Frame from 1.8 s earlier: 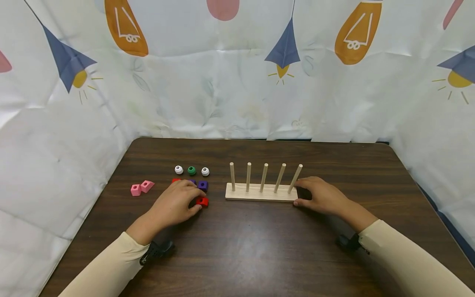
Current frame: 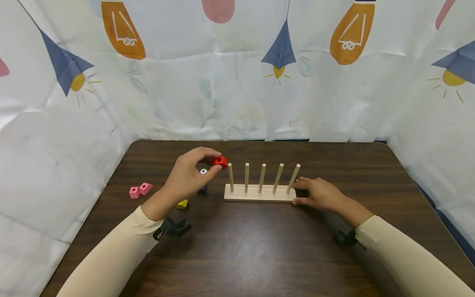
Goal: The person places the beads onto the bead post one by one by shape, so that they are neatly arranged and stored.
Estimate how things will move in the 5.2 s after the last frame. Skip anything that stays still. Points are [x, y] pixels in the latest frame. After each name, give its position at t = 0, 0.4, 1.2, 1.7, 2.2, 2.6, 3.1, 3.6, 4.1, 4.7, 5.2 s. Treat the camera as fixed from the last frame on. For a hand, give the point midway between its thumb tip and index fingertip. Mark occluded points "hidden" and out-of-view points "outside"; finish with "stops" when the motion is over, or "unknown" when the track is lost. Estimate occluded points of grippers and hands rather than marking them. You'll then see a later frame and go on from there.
red block bead: [220, 163] [229, 160] [249, 160] [261, 161] [272, 161] [280, 161] [288, 160] [296, 161] [300, 163] [296, 172] [292, 183]
left hand: [213, 164] [221, 161] [242, 162] [255, 162] [266, 163] [275, 162] [285, 161] [292, 161] [296, 164] [291, 168] [286, 179]

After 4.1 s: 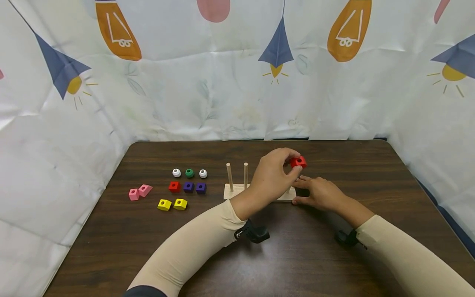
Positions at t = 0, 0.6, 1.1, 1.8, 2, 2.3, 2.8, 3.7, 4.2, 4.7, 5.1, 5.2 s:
red block bead: [299, 163] [295, 171] [291, 182] [289, 188] stops
left hand: [295, 163] [290, 167] [285, 178] [282, 188] [281, 187] [279, 186] [259, 198] [195, 202] [180, 204] [175, 206] stops

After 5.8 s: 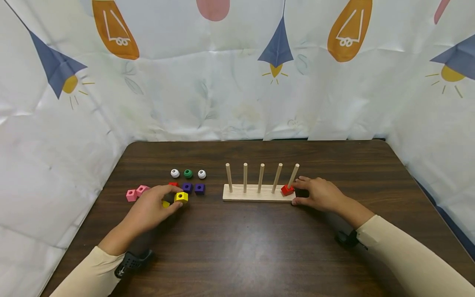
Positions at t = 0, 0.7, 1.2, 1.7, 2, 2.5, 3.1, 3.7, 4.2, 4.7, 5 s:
yellow block bead: [182, 197] [197, 185] [209, 175] [219, 165] [227, 162] [242, 161] [258, 161] [273, 162] [285, 159] [297, 160] [301, 161]
left hand: [171, 200] [188, 188] [201, 177] [212, 168] [219, 163] [235, 164] [252, 163] [269, 163] [281, 161] [293, 162] [297, 162]

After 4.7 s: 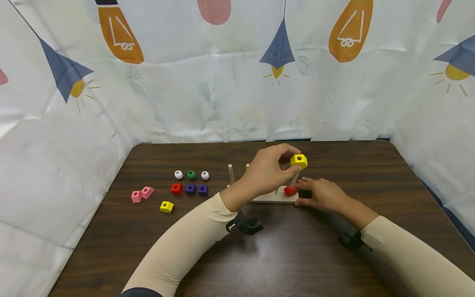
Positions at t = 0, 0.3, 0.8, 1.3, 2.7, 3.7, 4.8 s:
yellow block bead: [299, 161] [303, 162] [301, 161] [299, 168] [293, 184] stops
left hand: [295, 163] [299, 163] [299, 162] [295, 169] [286, 186] [262, 203] [169, 205]

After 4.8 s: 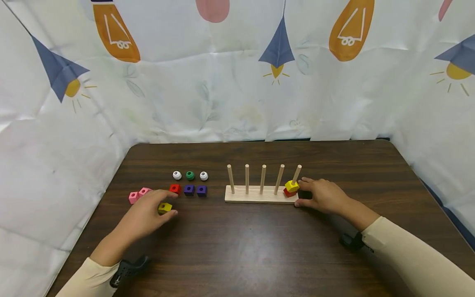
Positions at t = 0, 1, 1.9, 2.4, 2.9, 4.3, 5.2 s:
yellow block bead: [165, 208] [166, 207] [197, 200] [216, 193] [237, 190] [283, 172] [295, 162]
left hand: [167, 206] [158, 212] [189, 203] [209, 196] [231, 192] [280, 173] [293, 161]

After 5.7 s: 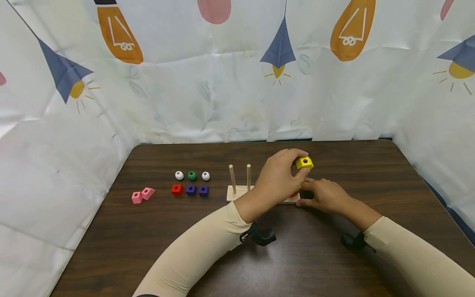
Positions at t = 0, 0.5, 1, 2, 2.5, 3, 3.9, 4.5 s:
yellow block bead: [304, 163] [301, 166] [298, 173] [296, 180] stops
left hand: [303, 163] [300, 165] [296, 173] [290, 180] [281, 186] [259, 204] [196, 193] [195, 192]

